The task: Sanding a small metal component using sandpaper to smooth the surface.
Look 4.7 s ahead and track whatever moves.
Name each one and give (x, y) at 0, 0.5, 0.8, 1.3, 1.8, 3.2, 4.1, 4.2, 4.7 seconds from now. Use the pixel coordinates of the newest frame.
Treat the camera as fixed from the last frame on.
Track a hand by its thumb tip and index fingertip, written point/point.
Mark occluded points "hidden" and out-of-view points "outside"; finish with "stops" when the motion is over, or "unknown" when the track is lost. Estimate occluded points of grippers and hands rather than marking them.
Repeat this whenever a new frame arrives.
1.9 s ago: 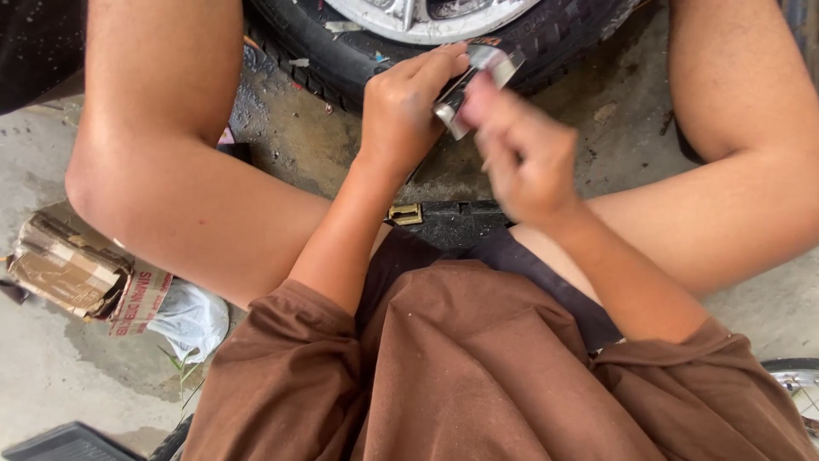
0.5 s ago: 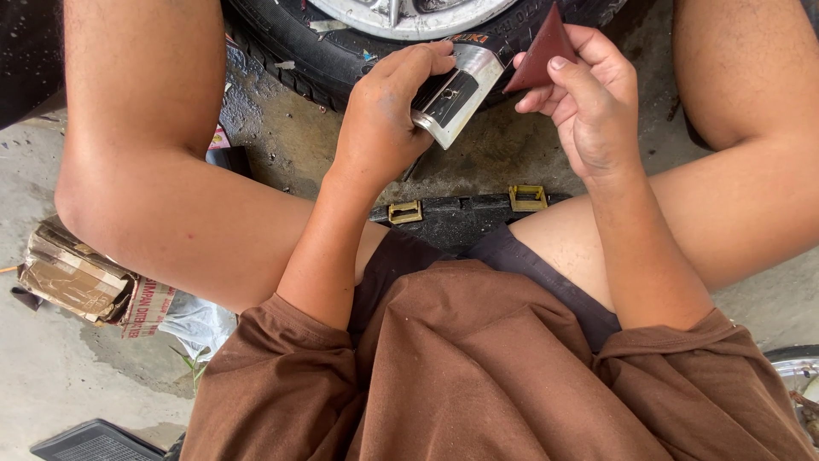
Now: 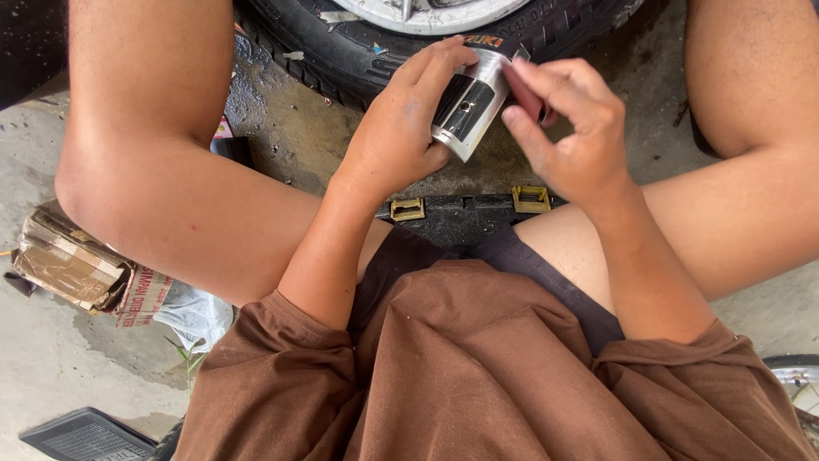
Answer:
silver and black Suzuki metal cover: (468, 100) (474, 98) (475, 99) (480, 95) (486, 94) stops
folded reddish-brown sandpaper: (523, 92) (501, 123) (531, 81) (538, 62) (541, 57) (526, 86) (518, 106) (540, 71) (546, 70)
left hand: (449, 132)/(470, 56) (441, 123)/(472, 51) (443, 127)/(475, 50) (446, 122)/(476, 49) (451, 119)/(481, 48) (459, 117)/(484, 42) (456, 111)/(475, 41) (457, 116)/(479, 44) (461, 108)/(477, 45)
right hand: (506, 112)/(515, 63) (486, 147)/(497, 95) (522, 96)/(533, 51) (534, 78)/(540, 35) (537, 77)/(542, 34) (533, 101)/(516, 61) (519, 124)/(508, 85) (548, 86)/(535, 51) (547, 83)/(540, 47)

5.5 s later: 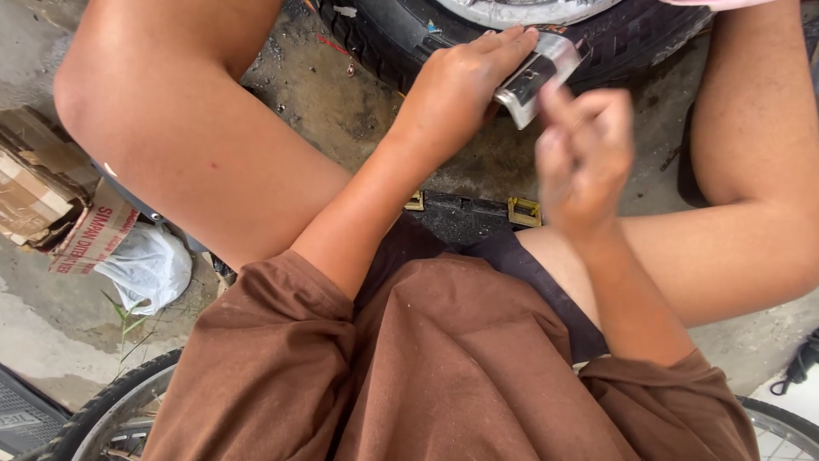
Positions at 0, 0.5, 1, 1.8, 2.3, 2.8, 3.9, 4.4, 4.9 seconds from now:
silver and black Suzuki metal cover: (536, 76) (534, 74) (538, 68) (533, 70) (537, 69) (535, 72) (531, 82) (582, 83) (570, 90)
folded reddish-brown sandpaper: (548, 115) (541, 118) (543, 122) (532, 135) (525, 130) (542, 97) (594, 42) hidden hidden
left hand: (500, 85)/(529, 27) (502, 83)/(528, 27) (505, 82)/(528, 25) (494, 87)/(531, 22) (501, 85)/(534, 22) (498, 84)/(536, 26) (496, 92)/(532, 38) (513, 133)/(596, 45) (552, 154)/(580, 51)
right hand: (550, 128)/(544, 84) (543, 136)/(539, 91) (543, 144)/(543, 95) (537, 150)/(528, 111) (518, 149)/(517, 103) (544, 121)/(540, 74) (599, 63)/(600, 29) (670, 75)/(625, 24) (643, 72)/(591, 30)

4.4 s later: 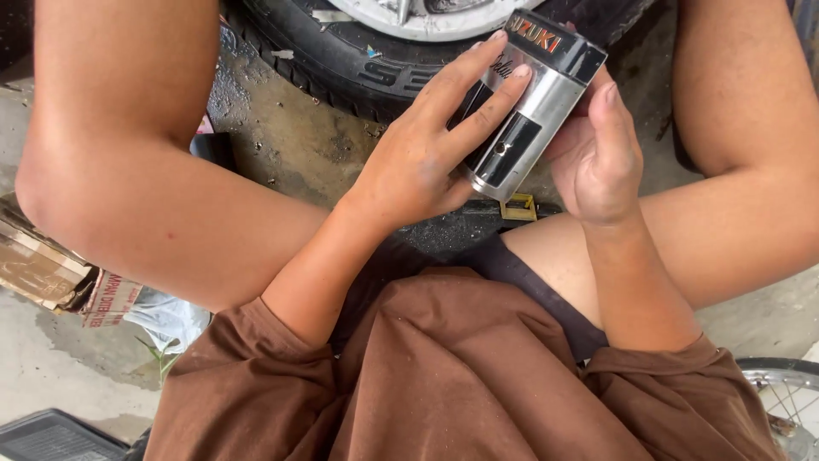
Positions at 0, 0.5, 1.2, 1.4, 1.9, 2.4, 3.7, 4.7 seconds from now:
silver and black Suzuki metal cover: (527, 106) (520, 112) (467, 97) (466, 102) (479, 109) (479, 123) (481, 114) (475, 115)
folded reddish-brown sandpaper: hidden hidden (499, 96) (495, 97) (508, 79) (509, 140) (520, 120) (515, 82)
left hand: (474, 161)/(526, 75) (518, 173)/(518, 77) (481, 153)/(478, 25) (470, 157)/(472, 26) (489, 181)/(488, 35) (486, 192)/(490, 53) (489, 185)/(482, 39) (487, 187)/(474, 38)
right hand: (610, 87)/(561, 39) (585, 86)/(532, 48) (495, 118)/(497, 81) (489, 116)/(492, 80) (504, 103)/(508, 61) (490, 161)/(503, 113) (517, 136)/(511, 101) (521, 95)/(506, 67)

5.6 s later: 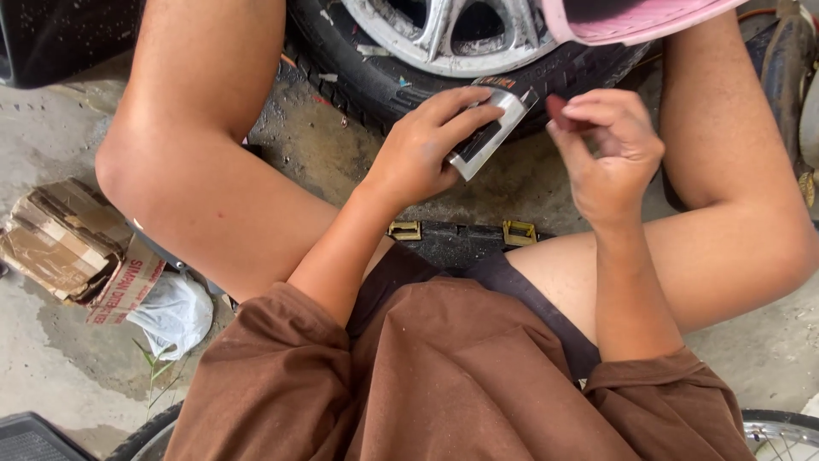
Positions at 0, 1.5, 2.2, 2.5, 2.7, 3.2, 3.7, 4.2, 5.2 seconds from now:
folded reddish-brown sandpaper: (564, 115) (541, 125) (545, 115) (529, 146) (526, 136) (522, 131) (539, 118) (592, 123) (543, 136)
left hand: (447, 148)/(501, 106) (478, 144)/(505, 110) (480, 139)/(506, 110) (481, 143)/(504, 111) (482, 143)/(504, 112) (472, 145)/(502, 109) (481, 139)/(492, 103) (470, 140)/(488, 88) (465, 137)/(485, 84)
right hand: (548, 115)/(563, 106) (533, 138)/(537, 116) (547, 112)/(568, 102) (528, 140)/(547, 127) (526, 142)/(542, 123) (531, 137)/(533, 118) (546, 125)/(555, 111) (600, 124)/(606, 87) (537, 124)/(532, 110)

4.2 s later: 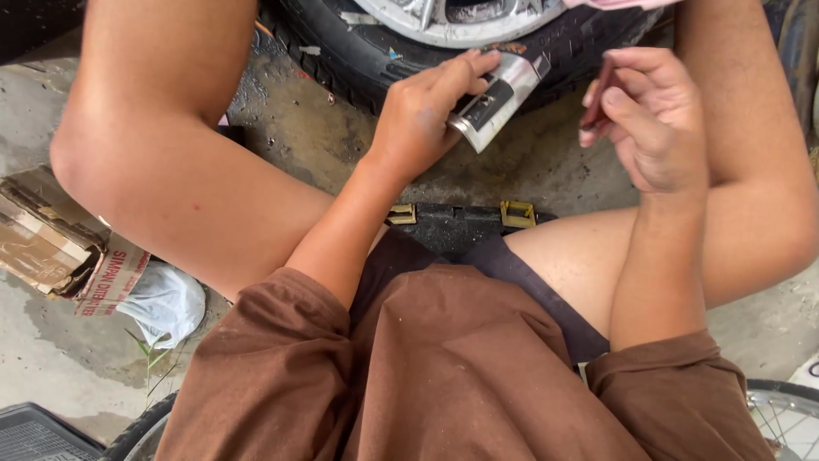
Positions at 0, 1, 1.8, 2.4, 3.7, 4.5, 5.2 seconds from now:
folded reddish-brown sandpaper: (599, 97) (547, 112) (531, 128) (532, 170) (548, 104) (541, 117) (531, 131)
left hand: (468, 117)/(489, 60) (463, 114)/(486, 55) (471, 109)/(488, 68) (489, 96)/(469, 105) (490, 100)/(499, 74) (487, 94)/(493, 73) (483, 91)/(503, 53)
right hand: (608, 98)/(616, 57) (540, 99)/(536, 84) (526, 118)/(519, 108) (519, 170)/(527, 92) (553, 86)/(548, 70) (545, 92)/(538, 94) (529, 112)/(523, 107)

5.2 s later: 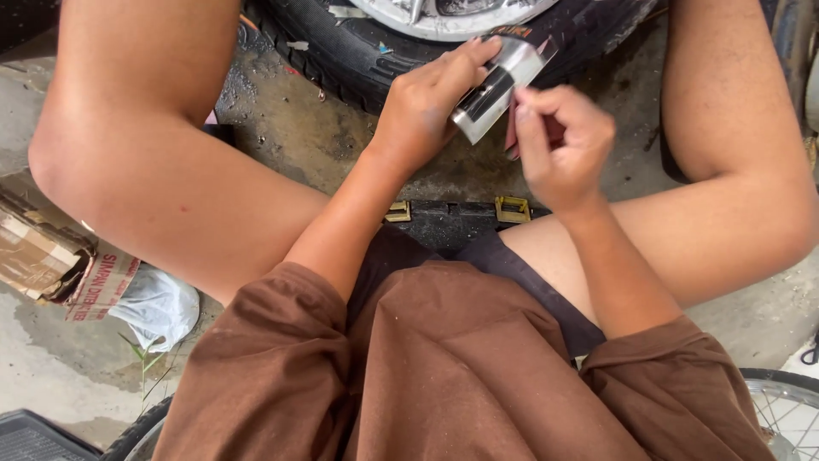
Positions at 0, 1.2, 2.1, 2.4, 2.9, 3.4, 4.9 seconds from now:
silver and black Suzuki metal cover: (496, 85) (496, 86) (496, 81) (495, 84) (491, 87) (504, 77) (508, 71)
folded reddish-brown sandpaper: (525, 128) (524, 128) (530, 156) (511, 164) (541, 127) (572, 105) (538, 129)
left hand: (474, 88)/(493, 49) (475, 84)/(491, 51) (471, 89)/(488, 52) (476, 95)/(470, 83) (475, 100)/(468, 85) (470, 90)/(484, 58) (488, 85)/(493, 45)
right hand: (522, 109)/(515, 103) (524, 110)/(516, 103) (523, 150)/(537, 159) (492, 166)/(493, 81) (518, 126)/(543, 27) (558, 119)/(562, 71) (522, 137)/(515, 101)

